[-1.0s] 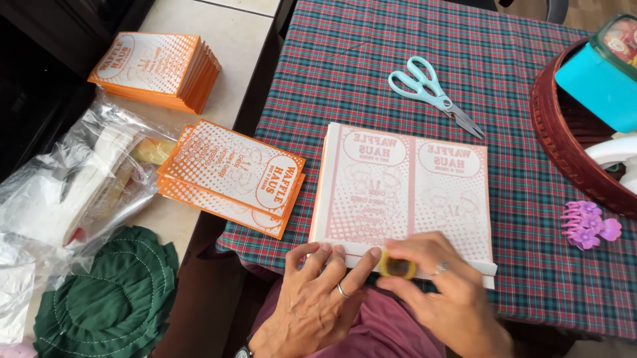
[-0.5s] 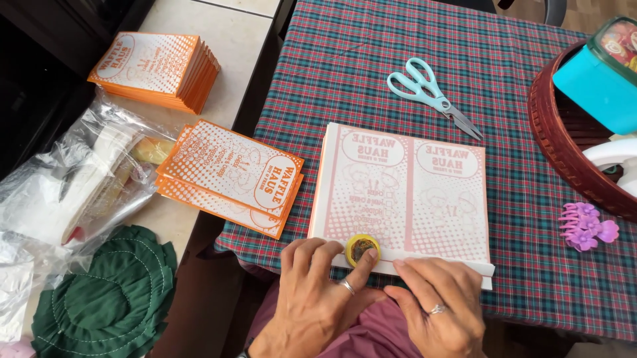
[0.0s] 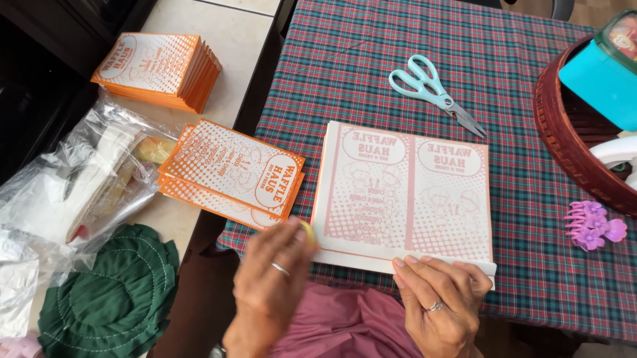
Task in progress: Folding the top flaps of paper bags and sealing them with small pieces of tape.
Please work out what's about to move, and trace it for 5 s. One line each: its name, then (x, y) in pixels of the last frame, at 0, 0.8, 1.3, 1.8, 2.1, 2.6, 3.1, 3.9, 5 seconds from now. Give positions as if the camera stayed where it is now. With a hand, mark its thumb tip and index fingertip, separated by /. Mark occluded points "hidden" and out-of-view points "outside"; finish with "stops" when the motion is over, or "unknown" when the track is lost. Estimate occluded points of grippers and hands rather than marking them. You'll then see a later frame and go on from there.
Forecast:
small yellow tape roll: (306, 235) (300, 219) (296, 210) stops
unfolded Waffle Haus paper bag sheet: (409, 199) (409, 199) (409, 199) (411, 197) (404, 200) (449, 182) (407, 201) (396, 186) (397, 180)
left hand: (315, 247)/(305, 235) (291, 225)/(316, 200) (330, 252)/(319, 254) (334, 249)/(328, 251) (339, 275)/(356, 253) (343, 219)/(323, 148) (379, 261)/(392, 249) (379, 260)/(386, 258) (437, 253)/(417, 251)
right hand: (393, 266)/(396, 265) (392, 271)/(395, 265) (393, 274)/(392, 262) (381, 263)/(390, 255) (423, 253)/(414, 259) (523, 242)/(535, 249) (481, 223)/(476, 219) (456, 274)/(459, 265) (465, 267)/(467, 267)

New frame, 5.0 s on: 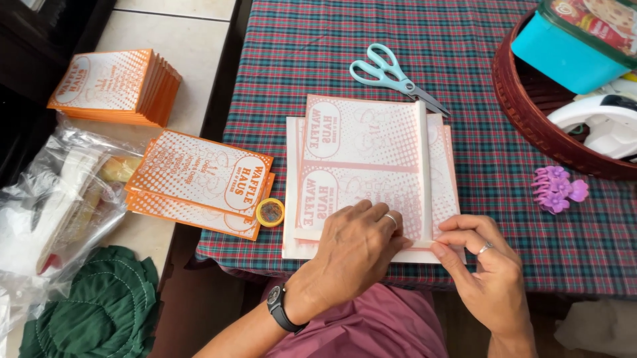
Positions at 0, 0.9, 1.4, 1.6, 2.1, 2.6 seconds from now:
right hand: (435, 246)/(438, 245) (433, 246)/(435, 245) (433, 245)/(436, 246) (433, 246)/(437, 247) (430, 244)/(449, 241) (440, 268)/(427, 263)

